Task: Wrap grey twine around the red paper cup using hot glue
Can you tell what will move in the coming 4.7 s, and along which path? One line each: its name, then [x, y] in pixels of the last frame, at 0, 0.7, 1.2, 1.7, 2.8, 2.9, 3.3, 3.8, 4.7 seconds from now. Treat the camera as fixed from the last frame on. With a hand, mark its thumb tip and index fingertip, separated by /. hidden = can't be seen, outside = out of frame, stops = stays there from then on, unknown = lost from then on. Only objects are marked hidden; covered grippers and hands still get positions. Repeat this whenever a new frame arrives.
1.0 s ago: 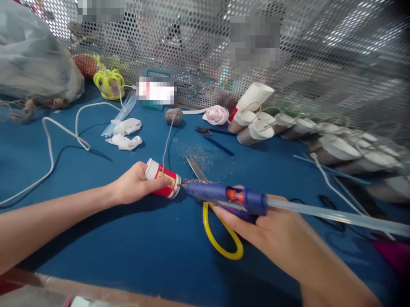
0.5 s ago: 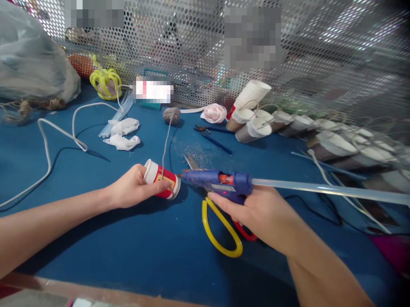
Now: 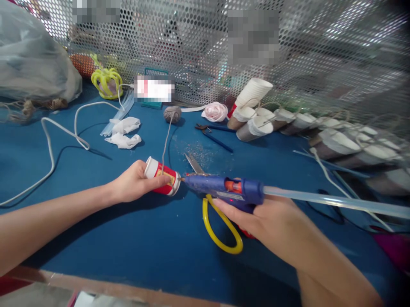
red paper cup: [163, 177] [163, 178] [163, 178] [163, 177] [164, 174] [165, 177] [165, 179] [166, 185] [166, 185]
blue hot glue gun: [227, 190] [226, 186] [219, 180] hidden [224, 147] [236, 156] stops
grey twine: [165, 152] [165, 152] [164, 152] [164, 152] [168, 147] [171, 149] [195, 158] [193, 160] [187, 160]
left hand: [171, 179]/[169, 188] [171, 180]/[167, 190] [171, 180]/[169, 190] [172, 177]/[170, 185] [170, 183]/[161, 194] [171, 188]/[166, 197] [173, 181]/[172, 189] [174, 190]/[175, 195] [170, 197]/[165, 206]
right hand: [234, 201]/[212, 207] [225, 195]/[210, 196] [212, 187]/[207, 191] unknown

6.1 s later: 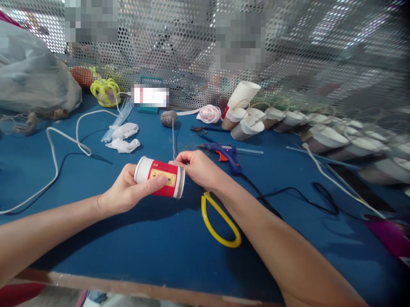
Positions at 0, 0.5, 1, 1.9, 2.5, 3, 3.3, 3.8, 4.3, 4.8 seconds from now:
red paper cup: [160, 177] [160, 178] [161, 179] [168, 180] [165, 183] [168, 187] [172, 199] [168, 195] [164, 185] [163, 182]
blue hot glue gun: [225, 154] [225, 154] [225, 154] [225, 154] [225, 154] [225, 154] [225, 154] [225, 154] [225, 149] [235, 165]
grey twine: [175, 153] [175, 153] [176, 152] [182, 158] [170, 154] [173, 152] [176, 163] [160, 152] stops
left hand: [166, 179]/[165, 188] [167, 175]/[167, 182] [168, 177]/[169, 186] [170, 206]/[182, 195] [174, 184]/[174, 188] [178, 195]/[169, 200] [181, 208]/[169, 213] [181, 184]/[173, 198] [175, 176]/[173, 192] [170, 174]/[166, 191]
right hand: [167, 163]/[178, 170] [172, 170]/[176, 172] [166, 168]/[176, 172] [186, 172]/[188, 180] [188, 176]/[169, 173] [197, 164]/[174, 163] [178, 160]/[174, 159] [187, 153]/[184, 150] [223, 151]/[222, 148] [218, 183]/[218, 187]

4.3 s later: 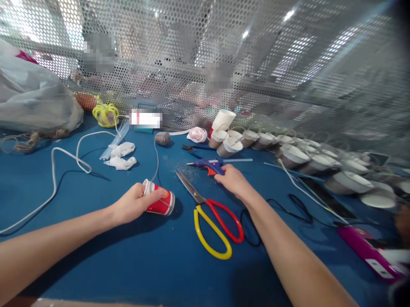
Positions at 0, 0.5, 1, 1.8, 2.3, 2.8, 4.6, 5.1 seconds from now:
blue hot glue gun: [211, 165] [218, 179] [212, 202] [212, 203] [208, 197] [206, 196] [213, 207] [213, 212]
left hand: [169, 190]/[167, 205] [164, 188]/[161, 205] [163, 185]/[161, 202] [164, 186]/[159, 204] [164, 189]/[160, 207] [165, 190]/[160, 209] stops
right hand: [210, 168]/[210, 165] [206, 196]/[206, 199] [206, 208]/[202, 216] [205, 209]/[206, 218] [213, 204]/[200, 210] [207, 203]/[196, 205] [204, 216]/[210, 220] [204, 218]/[209, 224]

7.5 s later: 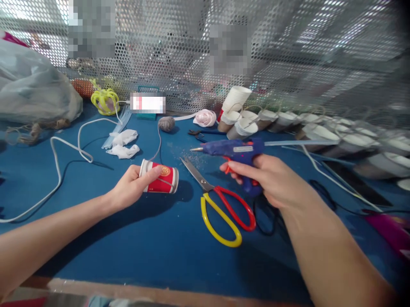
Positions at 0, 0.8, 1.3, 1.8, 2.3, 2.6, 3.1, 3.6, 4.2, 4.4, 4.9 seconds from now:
red paper cup: [160, 178] [164, 185] [165, 188] [166, 192] [166, 192] [166, 192] [164, 193] [163, 192] [159, 186] stops
blue hot glue gun: [237, 153] [217, 154] [227, 161] stops
grey twine: [159, 149] [155, 154] [162, 160] [193, 158] [190, 160] [188, 161] [184, 165] [178, 166] [168, 159] stops
left hand: [166, 169]/[163, 187] [170, 178]/[165, 198] unknown
right hand: [223, 164]/[225, 170] [212, 154]/[215, 162] [155, 160]/[158, 164] [188, 134]/[194, 144] [186, 138]/[189, 148] [182, 143]/[187, 153] [176, 153]/[182, 162] [172, 160]/[178, 169] [168, 165]/[176, 172] [166, 166]/[175, 173] [161, 168]/[173, 174]

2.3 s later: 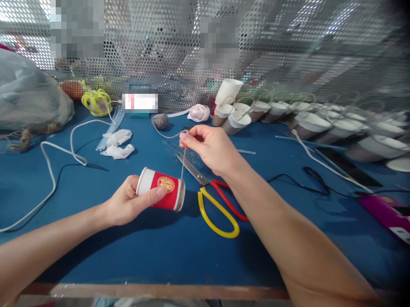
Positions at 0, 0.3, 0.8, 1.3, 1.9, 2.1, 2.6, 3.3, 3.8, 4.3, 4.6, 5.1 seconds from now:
red paper cup: [161, 189] [161, 189] [159, 190] [158, 189] [154, 184] [154, 184] [155, 185] [159, 188] [162, 182] [160, 185] [160, 190] [159, 184]
grey twine: [184, 155] [182, 157] [179, 162] [173, 163] [163, 157] [162, 157] [162, 157] [162, 155] [169, 163] [157, 158] [151, 159] [151, 156]
left hand: [166, 190]/[156, 210] [164, 193]/[146, 213] [163, 199]/[142, 215] [161, 198]/[140, 215] [155, 181]/[157, 196] [155, 181]/[158, 195] [158, 187]/[144, 206] [162, 201]/[157, 210] [167, 205]/[172, 198] [167, 176]/[167, 189] [172, 190]/[174, 197] [169, 181]/[168, 190]
right hand: [178, 133]/[183, 143] [175, 139]/[181, 149] [170, 150]/[176, 158] [167, 157]/[173, 166] [163, 162]/[171, 169] [162, 164]/[170, 170] [156, 165]/[168, 171] [162, 159]/[170, 166] [182, 176]/[186, 184] [185, 180]/[182, 179] [182, 196]/[158, 182] [225, 149]/[227, 151]

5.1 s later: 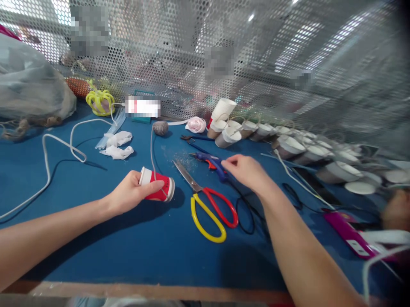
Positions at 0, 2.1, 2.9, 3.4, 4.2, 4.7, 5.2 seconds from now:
blue hot glue gun: [214, 163] [204, 192] [205, 195] [205, 198] [203, 200] [203, 200] [205, 192]
left hand: [167, 184]/[166, 193] [161, 176]/[157, 186] unknown
right hand: [218, 160]/[220, 162] [197, 202]/[204, 216] [199, 206]/[202, 214] [199, 209]/[202, 215] [197, 211]/[198, 213] [198, 211]/[201, 216] [198, 204]/[208, 221]

